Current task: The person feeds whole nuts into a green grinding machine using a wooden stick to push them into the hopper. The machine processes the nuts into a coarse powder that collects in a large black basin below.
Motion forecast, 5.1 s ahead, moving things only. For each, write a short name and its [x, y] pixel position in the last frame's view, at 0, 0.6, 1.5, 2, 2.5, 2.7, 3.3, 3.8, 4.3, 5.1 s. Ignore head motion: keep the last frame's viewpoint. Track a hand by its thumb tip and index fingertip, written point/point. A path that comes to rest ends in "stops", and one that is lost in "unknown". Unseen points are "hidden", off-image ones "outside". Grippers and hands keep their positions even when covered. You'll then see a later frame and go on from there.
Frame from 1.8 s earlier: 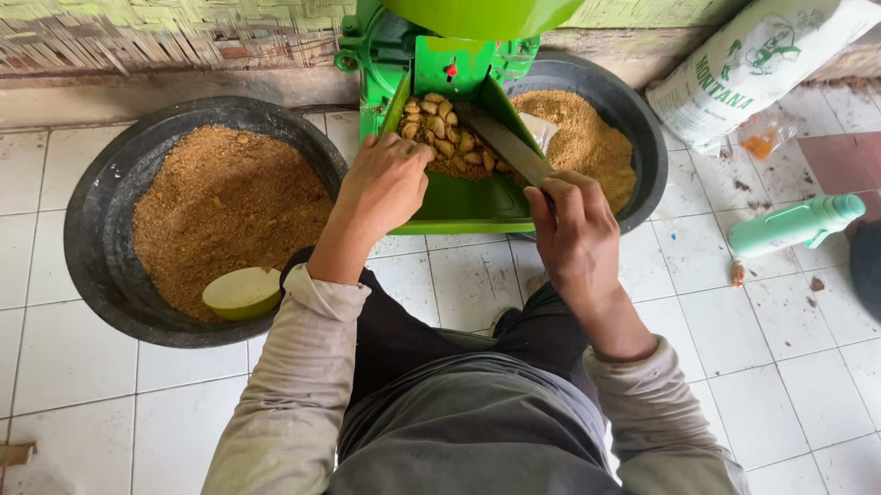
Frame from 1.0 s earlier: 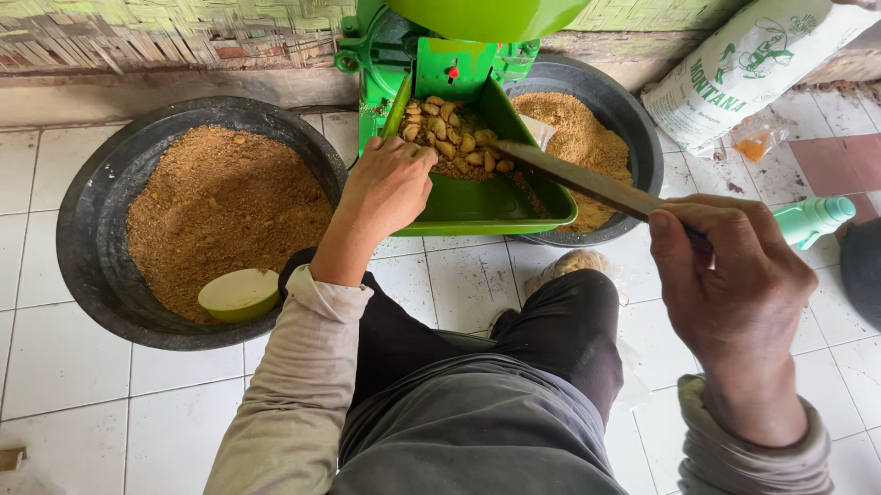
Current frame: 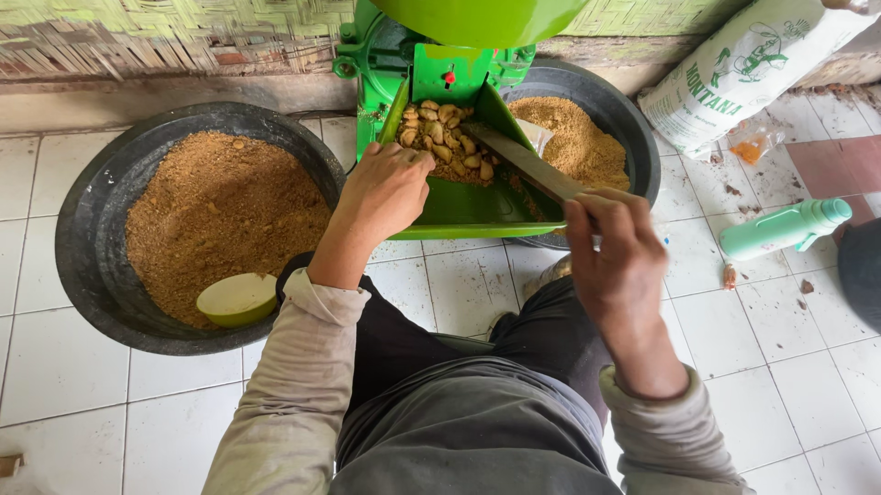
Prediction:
flat wooden stick: [534, 169] [531, 165] [586, 198] [555, 195] [641, 252] [548, 193] [529, 176] [539, 178] [518, 168] [518, 171]
left hand: [421, 182]/[423, 171] [419, 181]/[421, 171] [421, 182]/[422, 171] [421, 182]/[420, 175] [431, 192]/[418, 197] [430, 190]/[420, 195] stops
right hand: [563, 202]/[574, 196] [556, 196]/[570, 193] [654, 239]/[671, 239] [605, 233]/[621, 232] [734, 290]/[737, 297] [603, 239]/[613, 236] [562, 223]/[573, 220] [571, 213]/[584, 213] [551, 212]/[563, 209] [538, 217]/[548, 210]

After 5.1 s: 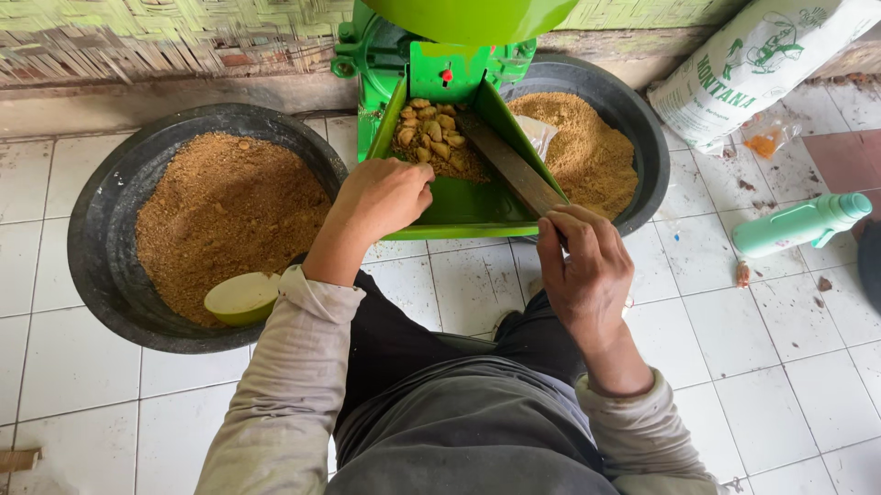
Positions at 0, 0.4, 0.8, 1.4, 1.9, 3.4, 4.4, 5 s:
flat wooden stick: [515, 169] [540, 181] [509, 165] [572, 199] [521, 182] [527, 148] [508, 158] [516, 167]
right hand: [536, 216]/[546, 209] [580, 229]/[594, 222] [522, 212]/[534, 198] [645, 245]/[663, 250] [557, 234]/[575, 231] [561, 172]/[577, 176] [536, 207]/[546, 192] [558, 222]/[568, 214]

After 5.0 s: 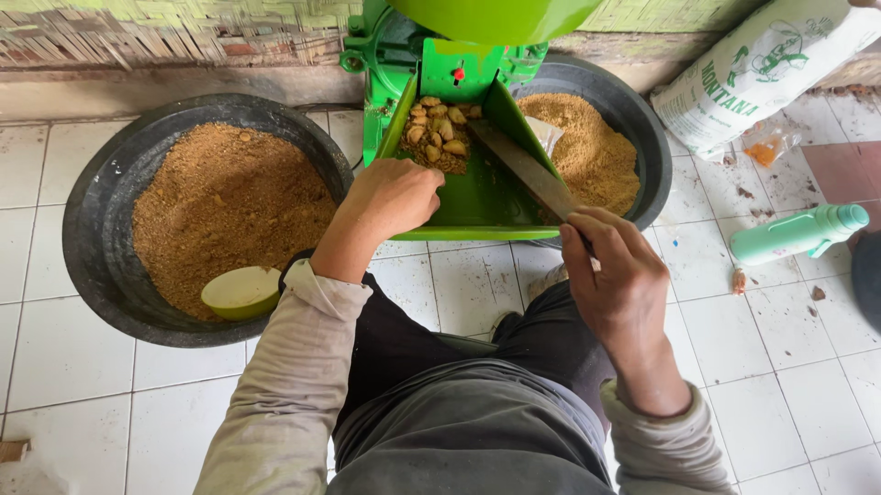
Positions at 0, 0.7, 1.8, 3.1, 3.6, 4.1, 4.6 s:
flat wooden stick: [529, 170] [517, 162] [525, 168] [518, 171] [524, 175] [510, 159] [512, 157]
right hand: [569, 227]/[580, 220] [537, 217]/[546, 201] [544, 214]/[555, 201] [547, 226]/[561, 221] [549, 220]/[559, 213] [532, 211]/[539, 198] [530, 205]/[530, 188]

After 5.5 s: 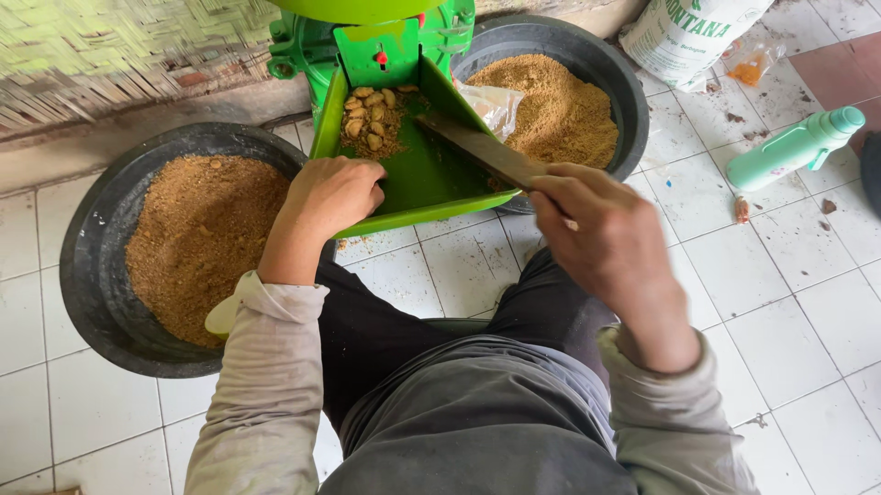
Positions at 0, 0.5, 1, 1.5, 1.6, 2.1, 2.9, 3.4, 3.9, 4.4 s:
flat wooden stick: [490, 154] [446, 131] [478, 143] [460, 137] [457, 136] [444, 131] [476, 147] [457, 143] [447, 129] [476, 144]
pile of whole nuts: [372, 117] [371, 117] [369, 116] [364, 116] [362, 117] [364, 118] [357, 118] [358, 118] [361, 118] [383, 140]
left hand: [372, 189]/[374, 182] [374, 192]/[374, 182] [372, 190]/[377, 181] [377, 190]/[379, 181] [377, 191]/[378, 183] [378, 193]/[376, 187] [378, 191]/[379, 183] [378, 192]/[379, 183] [378, 181]/[377, 176] [372, 117]/[374, 121]
right hand: [535, 198]/[538, 183] [464, 178]/[463, 159] [522, 195]/[525, 176] [492, 181]/[496, 161] [486, 182]/[491, 161] [465, 176]/[465, 153] [521, 195]/[522, 170] [499, 193]/[501, 174] [473, 174]/[471, 152] [525, 201]/[528, 174]

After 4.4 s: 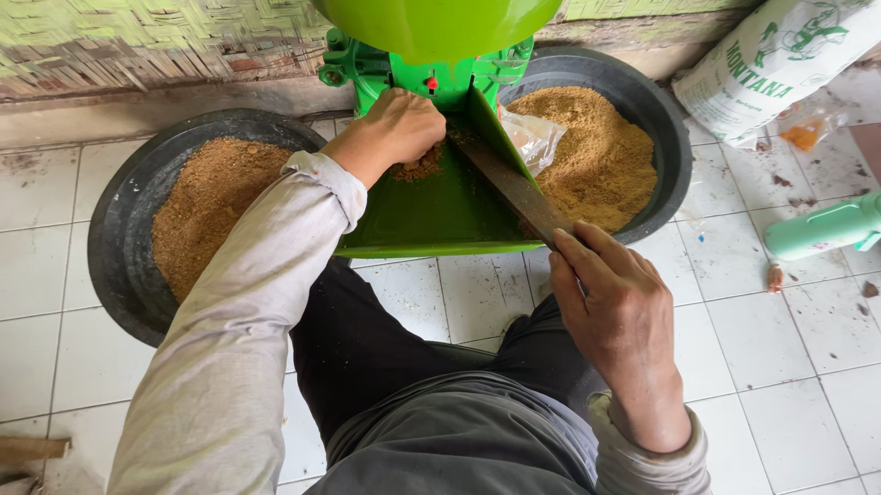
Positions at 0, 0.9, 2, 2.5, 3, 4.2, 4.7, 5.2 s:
pile of whole nuts: [418, 159] [411, 144] [411, 144] [411, 144] [411, 144] [438, 137] [437, 162] [446, 154]
left hand: [411, 135]/[413, 138] [424, 125]/[424, 123] [113, 344]/[126, 335] unknown

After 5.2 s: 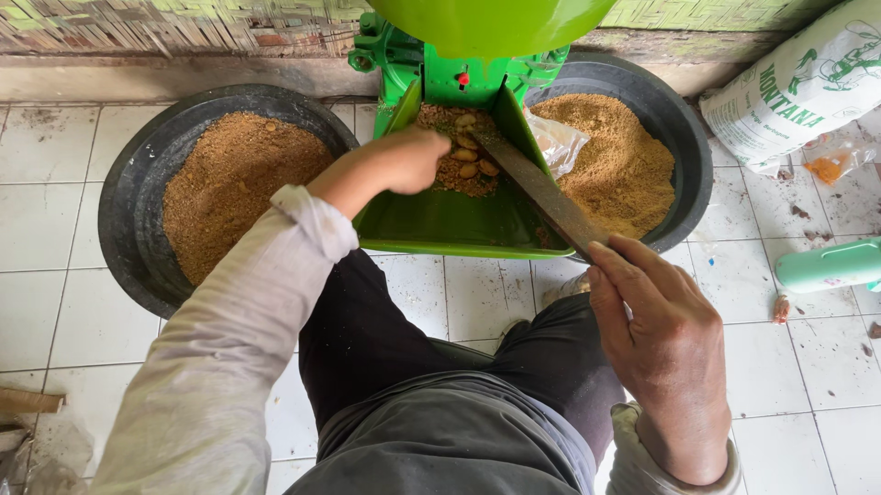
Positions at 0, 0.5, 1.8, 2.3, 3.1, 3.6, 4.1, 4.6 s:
flat wooden stick: [545, 194] [471, 168] [482, 168] [503, 176] [504, 172] [508, 171] [569, 237] [520, 175]
pile of whole nuts: [467, 151] [442, 138] [439, 143] [434, 145] [438, 144] [439, 141] [475, 141] hidden
left hand: [421, 164]/[439, 154] [439, 204]/[434, 193] [443, 204]/[426, 212] [447, 203]/[418, 221] [440, 203]/[418, 218] [438, 204]/[413, 217] [465, 167]/[469, 137] [454, 182]/[438, 164]
right hand: [592, 275]/[599, 247] [505, 247]/[509, 223] [508, 232]/[513, 206] [540, 244]/[546, 222] [525, 233]/[533, 210] [528, 225]/[535, 200] [619, 312]/[631, 286] [538, 237]/[544, 213]

